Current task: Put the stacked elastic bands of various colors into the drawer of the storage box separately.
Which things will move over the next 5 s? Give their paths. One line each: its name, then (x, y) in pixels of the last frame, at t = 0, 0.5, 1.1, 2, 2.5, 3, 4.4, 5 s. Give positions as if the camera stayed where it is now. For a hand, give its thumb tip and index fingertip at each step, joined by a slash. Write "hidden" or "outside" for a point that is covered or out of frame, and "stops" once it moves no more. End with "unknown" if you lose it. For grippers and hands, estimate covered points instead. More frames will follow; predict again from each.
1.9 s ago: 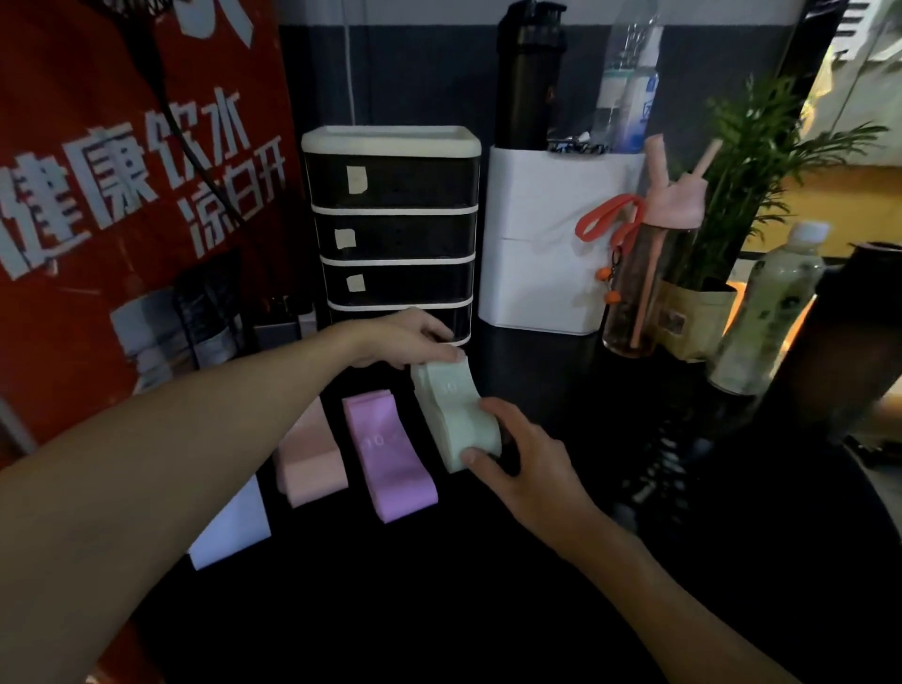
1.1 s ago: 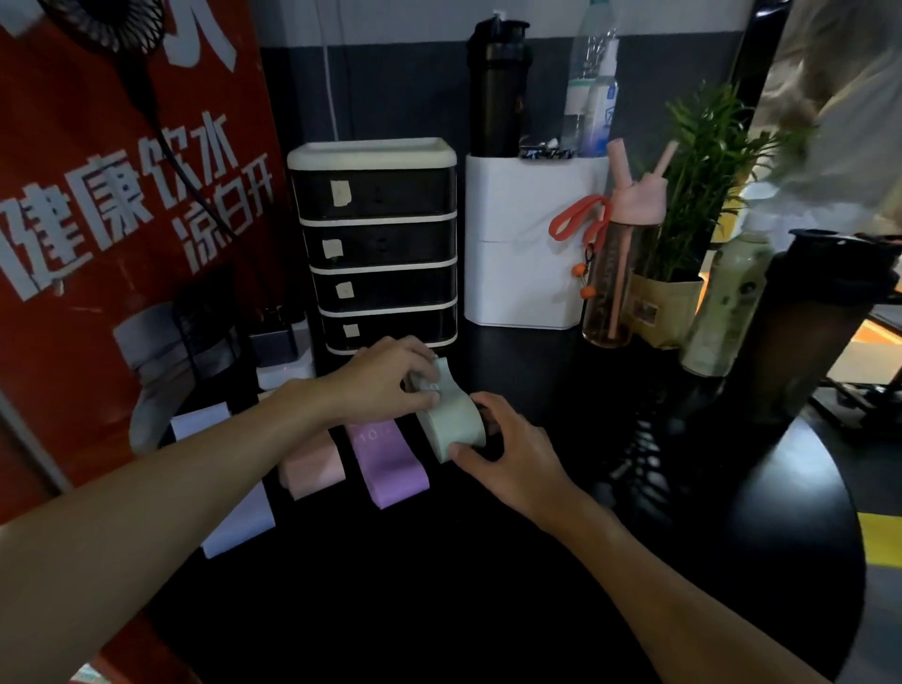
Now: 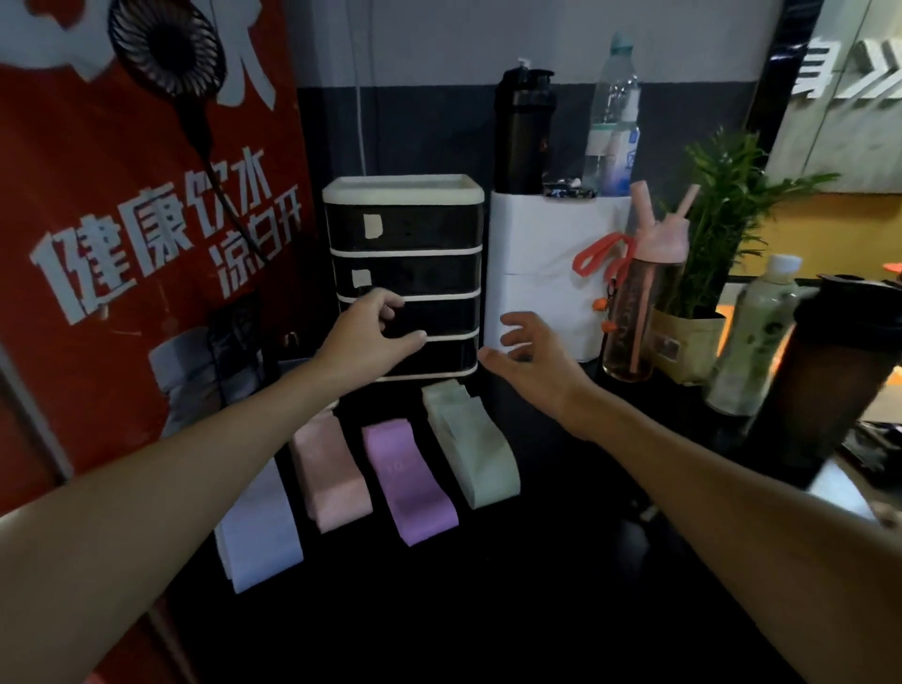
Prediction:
four-drawer storage box: (407, 276) (407, 279) (410, 259) (652, 252) (641, 334) (620, 345) stops
dark translucent drawer: (404, 226) (404, 226) (408, 205) (666, 144) (652, 248) (631, 272) stops
dark translucent drawer: (407, 274) (407, 274) (410, 260) (650, 248) (639, 328) (618, 344) stops
left hand: (426, 334)/(406, 304) (385, 283)/(322, 242) (389, 276)/(336, 216) (594, 275)/(535, 176) (588, 349)/(550, 261) (544, 372)/(504, 292) (394, 449)/(368, 435) (404, 430)/(415, 405)
right hand: (477, 349)/(496, 320) (434, 281)/(466, 246) (442, 266)/(481, 218) (724, 251)/(814, 169) (703, 333)/(764, 270) (662, 371)/(733, 293) (396, 556)/(406, 490) (401, 552)/(412, 490)

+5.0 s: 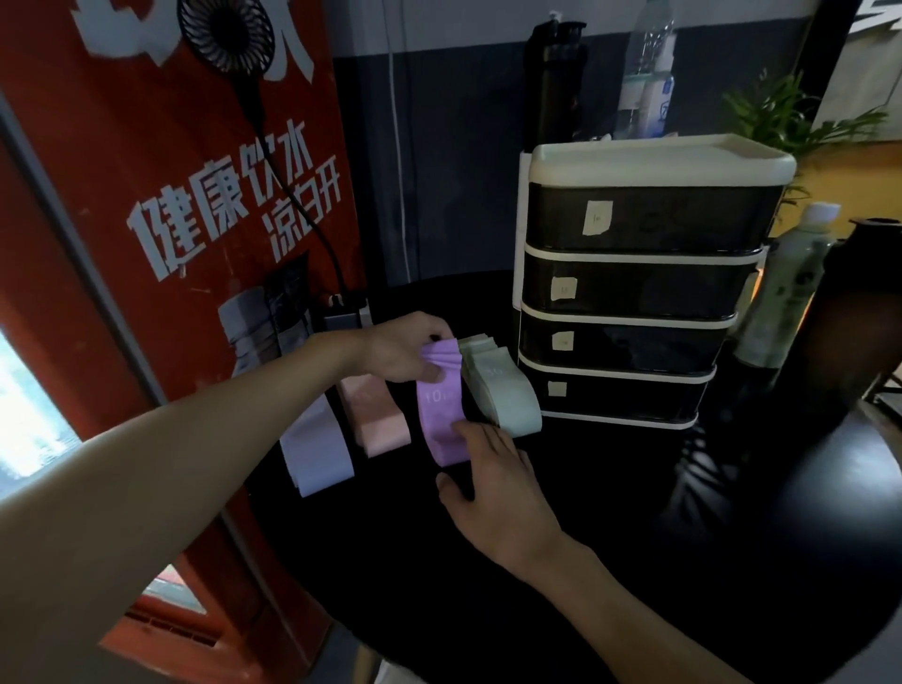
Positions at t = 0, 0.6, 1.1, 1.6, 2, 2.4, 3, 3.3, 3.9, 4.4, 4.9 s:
stack of purple elastic bands: (443, 403) (548, 443) (591, 493) (586, 492) (587, 494) (611, 500) (623, 513) stops
dark translucent drawer: (651, 220) (651, 220) (651, 220) (651, 220) (651, 220) (651, 220) (651, 220) (651, 220) (656, 223) (678, 240) (691, 262)
left hand: (439, 374)/(448, 353) (508, 422)/(518, 388) (539, 488)/(540, 464) (529, 493)/(536, 464) (527, 489)/(530, 458) (548, 481)/(526, 436) (563, 449)/(545, 416) (583, 272)/(529, 222) (581, 250)/(545, 210) (588, 282)/(542, 228) (557, 355)/(529, 308)
right hand: (437, 472)/(446, 423) (580, 486)/(585, 475) (638, 506)/(633, 489) (641, 508)/(637, 490) (644, 500)/(645, 489) (671, 484)/(680, 443) (697, 431)/(705, 411) (720, 270)/(751, 232) (755, 263)/(797, 201) (781, 294)/(835, 215) (778, 354)/(831, 283)

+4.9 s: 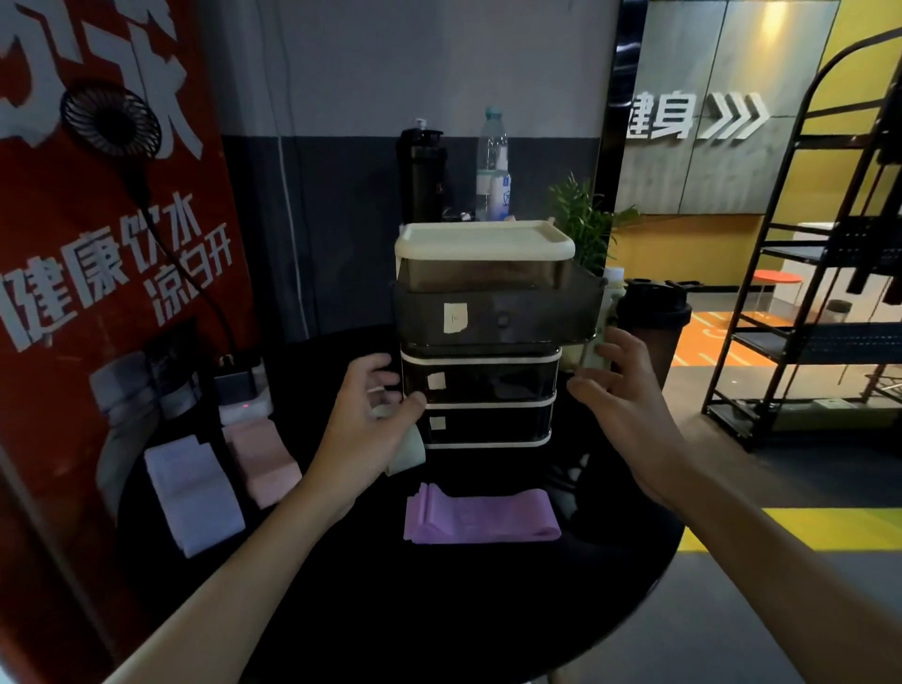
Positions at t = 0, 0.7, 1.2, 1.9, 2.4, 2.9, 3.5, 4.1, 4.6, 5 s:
stack of purple elastic bands: (481, 516) (487, 517) (483, 528) (483, 513) (498, 273) (496, 271) (497, 279) (479, 294) (479, 294) hidden
dark translucent drawer: (498, 313) (498, 313) (498, 313) (498, 313) (498, 313) (498, 313) (498, 313) (499, 317) (493, 303) (488, 289)
left hand: (421, 392)/(397, 356) (439, 516)/(437, 468) (441, 531)/(446, 489) (435, 513)/(443, 498) (439, 285)/(444, 250) (447, 292)/(450, 273) (460, 288)/(455, 263) (455, 313)/(454, 240) (453, 297)/(442, 229) (444, 290)/(436, 239)
right hand: (569, 377)/(597, 327) (535, 526)/(531, 502) (534, 535)/(514, 504) (534, 514)/(527, 498) (557, 286)/(560, 258) (531, 282)/(541, 270) (537, 290)/(540, 274) (547, 299)/(539, 236) (539, 302)/(551, 235) (524, 291)/(551, 239)

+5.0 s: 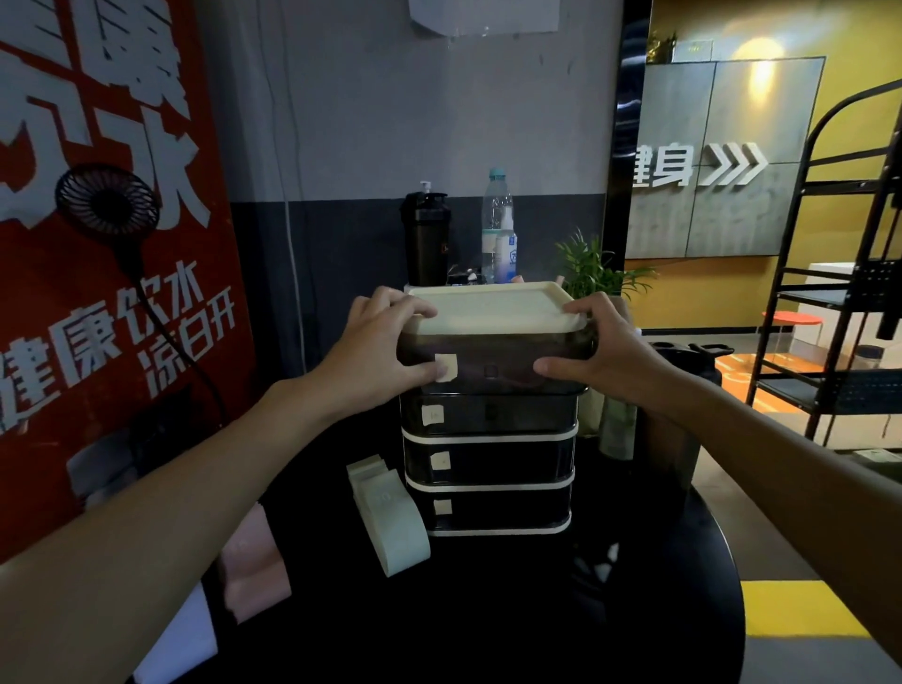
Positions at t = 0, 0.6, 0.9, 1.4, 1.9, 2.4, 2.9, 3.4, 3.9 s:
stack of pink elastic bands: (254, 567) (254, 567) (254, 567) (254, 567) (251, 562) (252, 560) (251, 554) (261, 522) (440, 546)
left hand: (447, 365)/(438, 310) (450, 356)/(428, 315) (421, 363)/(416, 322) (244, 481)/(249, 473) (239, 524)/(245, 515) (247, 528)/(236, 502) (255, 524)/(261, 486) (274, 502)/(284, 455) (409, 540)/(399, 479)
right hand: (535, 364)/(562, 306) (532, 351)/(570, 307) (528, 361)/(560, 312) (317, 522)/(317, 488) (251, 632)/(259, 550) (246, 639)/(253, 567) (245, 641)/(253, 569) (269, 599)/(323, 514) (472, 592)/(493, 588)

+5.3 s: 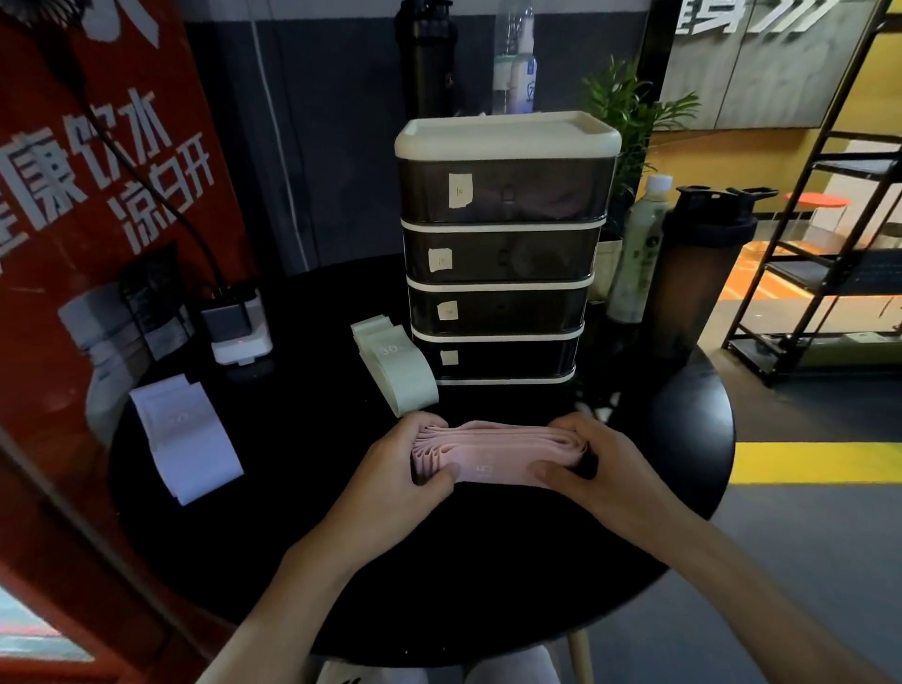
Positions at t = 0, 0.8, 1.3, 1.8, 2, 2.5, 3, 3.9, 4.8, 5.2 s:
stack of pink elastic bands: (498, 453) (495, 454) (501, 458) (508, 465) stops
dark translucent drawer: (500, 255) (500, 255) (500, 255) (500, 255) (500, 255) (503, 256) (506, 262) (524, 297) stops
left hand: (454, 466)/(453, 428) (447, 467)/(440, 437) (448, 443)/(429, 403) (443, 435)/(445, 418) (429, 346)/(425, 332) (443, 270)/(432, 231) (445, 281)/(425, 239) (418, 333)/(385, 279) (460, 471)/(459, 444) (461, 469)/(459, 422)
right hand: (534, 469)/(537, 440) (535, 467)/(541, 442) (543, 445)/(550, 412) (558, 407)/(568, 409) (562, 321)/(575, 307) (557, 266)/(578, 226) (574, 283)/(605, 233) (605, 335)/(638, 271) (541, 471)/(559, 452) (540, 485)/(543, 439)

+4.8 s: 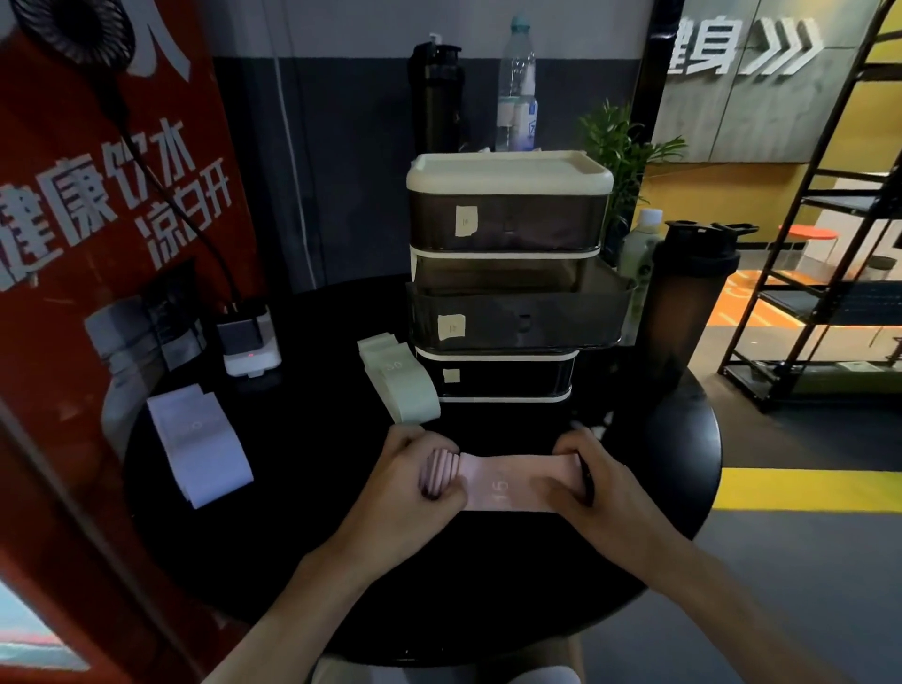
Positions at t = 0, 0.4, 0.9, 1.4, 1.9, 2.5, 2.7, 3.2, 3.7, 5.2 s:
stack of pink elastic bands: (505, 481) (504, 476) (510, 478) (508, 476) (533, 247) (515, 288) (514, 285) (505, 285) (505, 285) hidden
dark translucent drawer: (521, 317) (521, 317) (521, 317) (521, 317) (521, 317) (521, 317) (521, 317) (521, 318) (516, 313) (502, 277)
left hand: (460, 482)/(460, 456) (461, 480)/(461, 435) (480, 495)/(470, 439) (462, 486)/(456, 457) (479, 258)/(471, 209) (479, 295)/(474, 272) (473, 289)/(467, 265) (455, 330)/(447, 229) (448, 325)/(426, 231) (447, 282)/(418, 235)
right hand: (537, 483)/(554, 466) (536, 496)/(539, 453) (547, 488)/(546, 463) (553, 485)/(551, 464) (586, 255)/(592, 222) (549, 282)/(554, 279) (553, 281)/(563, 265) (582, 328)/(592, 227) (571, 312)/(589, 227) (540, 277)/(584, 238)

